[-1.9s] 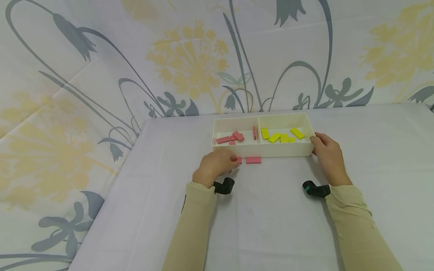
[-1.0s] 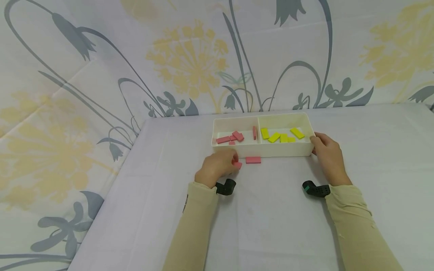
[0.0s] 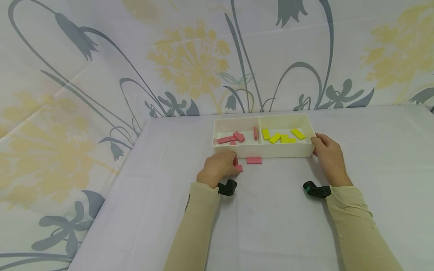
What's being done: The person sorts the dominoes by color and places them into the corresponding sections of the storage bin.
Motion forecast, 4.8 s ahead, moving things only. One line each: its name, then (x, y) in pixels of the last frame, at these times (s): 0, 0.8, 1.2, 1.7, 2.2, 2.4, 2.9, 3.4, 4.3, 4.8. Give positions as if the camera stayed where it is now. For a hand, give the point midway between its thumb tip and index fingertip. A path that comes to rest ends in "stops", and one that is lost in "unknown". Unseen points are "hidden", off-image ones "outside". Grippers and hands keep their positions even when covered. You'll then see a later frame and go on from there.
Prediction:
pink domino: (238, 169) (240, 164) (240, 162) (238, 163) (242, 164) (243, 162) (247, 160) (253, 158) (252, 150) (248, 143)
left hand: (239, 171) (239, 167) (240, 167) (238, 170) (241, 169) (243, 168) (247, 165) (250, 160) (251, 150) (247, 142)

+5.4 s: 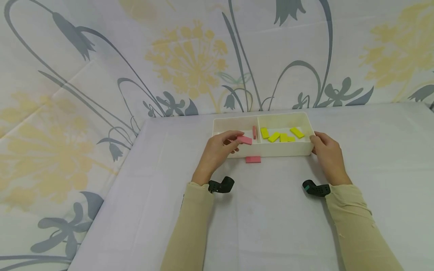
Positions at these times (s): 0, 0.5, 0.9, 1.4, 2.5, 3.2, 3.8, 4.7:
left hand: (243, 139) (241, 138) (240, 137) (241, 137) (240, 137) (242, 138) (246, 145) (250, 155)

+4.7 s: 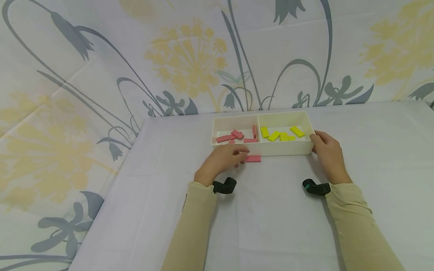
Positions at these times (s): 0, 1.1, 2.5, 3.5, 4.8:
left hand: (249, 154) (251, 161) (254, 162) (250, 167) (250, 166)

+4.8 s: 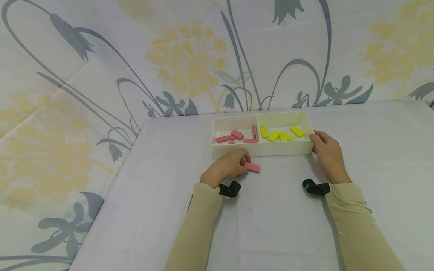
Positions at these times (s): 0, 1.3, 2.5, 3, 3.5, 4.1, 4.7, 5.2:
pink domino: (252, 167) (253, 166) (254, 167) (256, 169) (255, 168) (256, 163) (257, 157) (256, 149)
left hand: (250, 166) (251, 163) (250, 162) (254, 163) (253, 163) (253, 158) (253, 154) (252, 147)

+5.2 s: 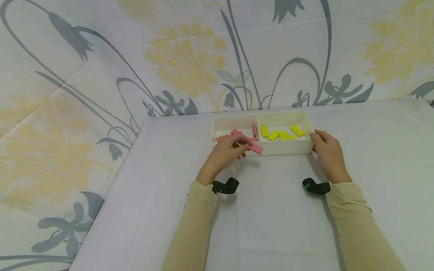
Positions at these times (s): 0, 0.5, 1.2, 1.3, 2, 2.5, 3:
pink domino: (256, 148) (253, 142) (249, 131) (247, 129) (249, 132) stops
left hand: (252, 146) (250, 142) (246, 135) (245, 134) (249, 138) (249, 140) unknown

